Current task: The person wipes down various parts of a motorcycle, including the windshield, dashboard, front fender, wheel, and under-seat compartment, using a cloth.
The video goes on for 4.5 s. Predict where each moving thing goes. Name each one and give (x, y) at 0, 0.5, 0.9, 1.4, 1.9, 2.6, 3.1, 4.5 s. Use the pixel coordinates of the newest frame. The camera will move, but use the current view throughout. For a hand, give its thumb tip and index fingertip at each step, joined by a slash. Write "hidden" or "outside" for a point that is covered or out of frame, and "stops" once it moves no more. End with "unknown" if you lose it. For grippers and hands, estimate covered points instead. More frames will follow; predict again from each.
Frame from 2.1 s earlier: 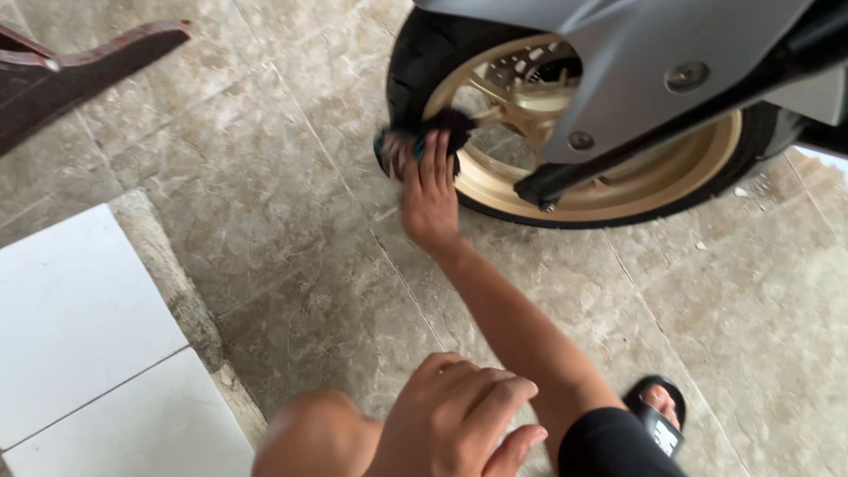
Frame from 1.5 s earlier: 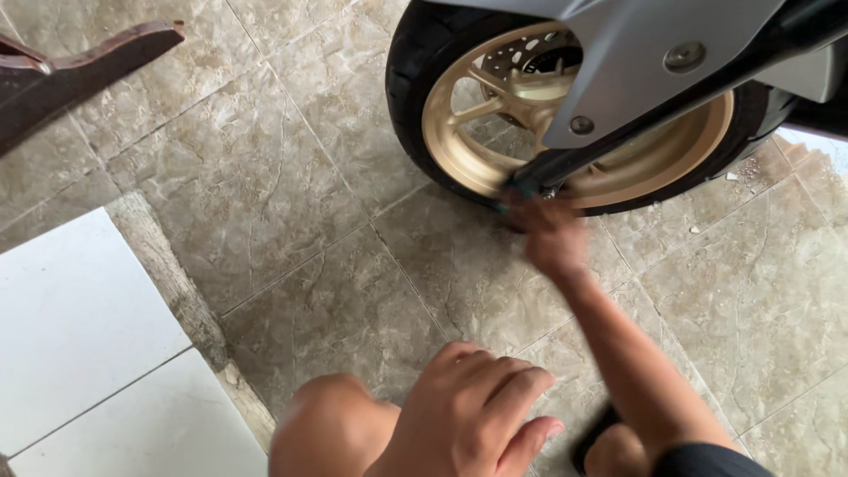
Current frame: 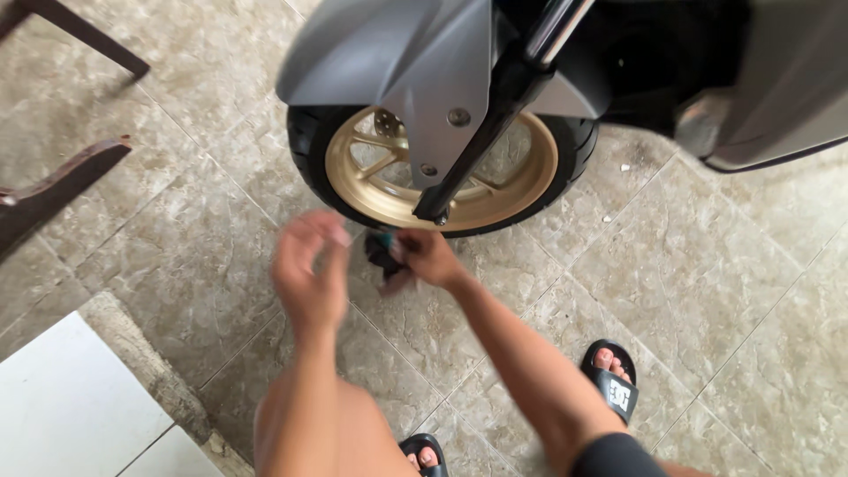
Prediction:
black, teal and pink cloth bundle: (388, 256) (589, 274) (576, 231) (590, 210) (491, 189) (448, 170) (434, 297) (482, 245)
scooter front wheel with grey fender: (431, 133) (413, 104) (415, 130) (465, 188) (512, 194) (523, 198) stops
left hand: (344, 226)/(328, 215) outside (282, 27)/(315, 88) (432, 305)/(435, 247) (479, 361)/(499, 315) (376, 229)/(382, 235) (398, 222)/(399, 218) (485, 304)/(469, 245)
right hand: (394, 247)/(393, 240) (609, 242)/(585, 228) (626, 221)/(597, 194) (602, 252)/(611, 184) (453, 225)/(444, 196) (462, 205)/(454, 188) (490, 252)/(486, 244) (495, 316)/(462, 246)

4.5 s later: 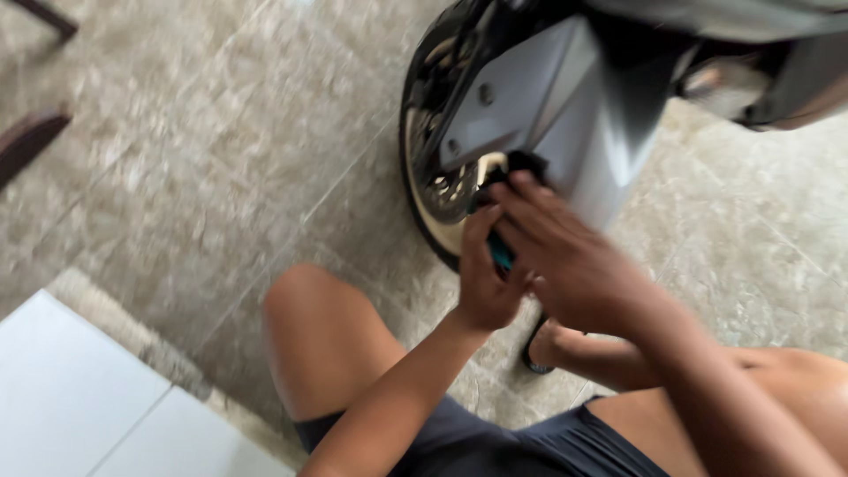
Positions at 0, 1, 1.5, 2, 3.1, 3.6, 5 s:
black, teal and pink cloth bundle: (510, 205) (443, 247) (457, 241) (422, 236) (452, 68) (461, 108) (371, 237)
scooter front wheel with grey fender: (517, 139) (517, 139) (517, 139) (517, 139) (517, 139) (517, 139) (547, 174)
left hand: (522, 263)/(495, 206) (432, 253)/(426, 227) (447, 227)/(444, 213) (436, 232)/(422, 224) (407, 115)/(386, 80) (456, 127)/(438, 99) (412, 213)/(386, 185)

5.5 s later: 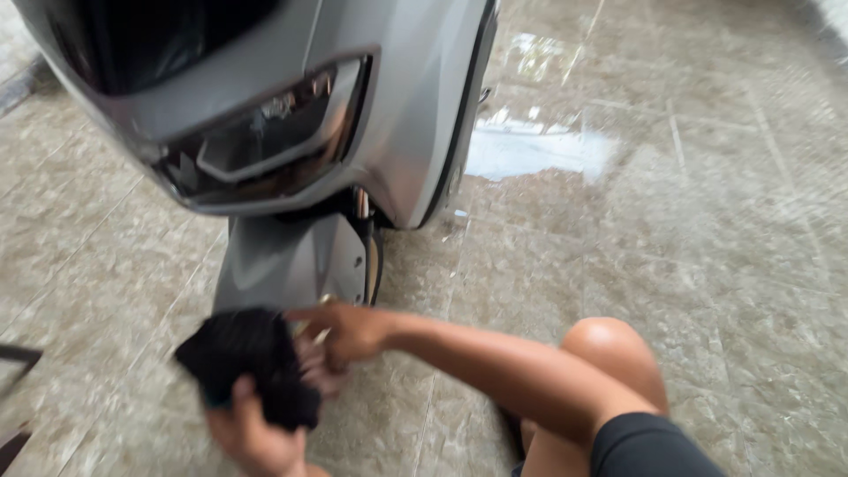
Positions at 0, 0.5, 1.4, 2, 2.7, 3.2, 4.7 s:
black, teal and pink cloth bundle: (254, 364) (427, 323) (466, 286) (426, 316) (411, 235) hidden (529, 170)
scooter front wheel with grey fender: (298, 278) (320, 293) stops
left hand: (252, 378)/(231, 352) (402, 325)/(403, 299) (483, 296)/(468, 285) (434, 353)/(391, 326) (449, 408)/(434, 372) (444, 426)/(427, 372) (458, 431)/(432, 409)
right hand: (327, 350)/(305, 330) (441, 332)/(433, 284) (477, 266)/(444, 281) (447, 309)/(410, 296) (408, 236)/(408, 226) (404, 230)/(403, 224) (537, 181)/(541, 166)

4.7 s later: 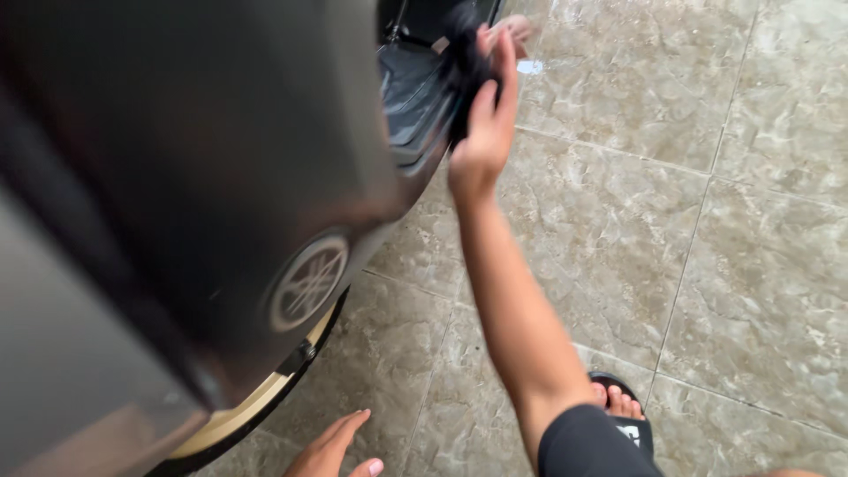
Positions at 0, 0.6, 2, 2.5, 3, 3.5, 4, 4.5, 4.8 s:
black, teal and pink cloth bundle: (473, 64) (486, 92) (311, 271) hidden hidden hidden hidden hidden hidden
left hand: (375, 457)/(362, 407) (386, 459)/(370, 409) (401, 474)/(398, 416) outside unknown
right hand: (486, 91)/(502, 45) (484, 120)/(487, 92) (272, 400)/(295, 336) unknown

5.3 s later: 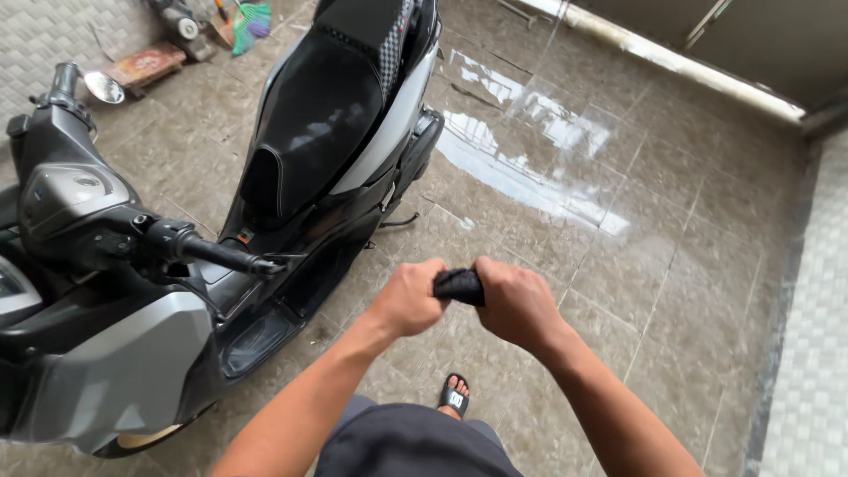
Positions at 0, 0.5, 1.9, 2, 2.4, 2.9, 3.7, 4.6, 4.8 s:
black, teal and pink cloth bundle: (458, 285) (500, 259) (575, 143) (549, 165) (504, 214) (474, 207) (376, 152) (227, 144) (86, 105)
black scooter handlebar with silver cover: (73, 199) (73, 199) (73, 199) (73, 199) (73, 199) (73, 199) (73, 199) (73, 199) (94, 209)
left hand: (452, 302)/(452, 274) (488, 267)/(483, 222) (568, 158)/(561, 129) (561, 189)/(541, 155) (510, 198)/(490, 196) (474, 221)/(446, 198) (355, 191)/(353, 185) (237, 178)/(220, 187) (216, 191)/(180, 204)
right hand: (480, 291)/(478, 280) (494, 290)/(492, 232) (585, 174)/(572, 158) (599, 196)/(581, 180) (522, 216)/(515, 208) (488, 177)/(478, 184) (368, 120)/(370, 127) (218, 114)/(194, 131) (99, 116)/(56, 109)

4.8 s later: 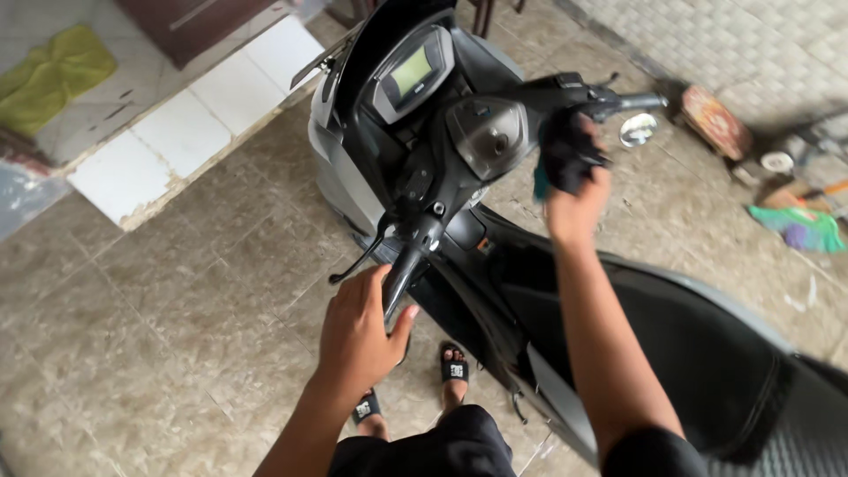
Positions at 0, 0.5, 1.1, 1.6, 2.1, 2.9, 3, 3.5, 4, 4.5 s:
black, teal and pink cloth bundle: (567, 152) (498, 117) (483, 167) (536, 188) (470, 196) (500, 291) (507, 302) (490, 359) (506, 388) (531, 336)
black scooter handlebar with silver cover: (490, 135) (479, 168) (484, 138) (466, 129) (457, 131) (470, 135) (477, 142) (504, 153) stops
left hand: (411, 305)/(391, 270) (411, 318)/(389, 294) (423, 286)/(403, 275) (359, 240)/(347, 227) (318, 228)/(303, 207) (321, 165)/(303, 141) (337, 173)/(322, 142) (483, 382)/(475, 359) (486, 372)/(462, 328) (529, 349)/(517, 322)
right hand: (554, 164)/(558, 125) (456, 149)/(460, 132) (483, 204)/(487, 165) (557, 192)/(547, 184) (467, 204)/(465, 191) (511, 282)/(506, 273) (523, 294)/(520, 286) (501, 390)/(506, 351) (506, 395)/(508, 350) (559, 354)/(573, 342)

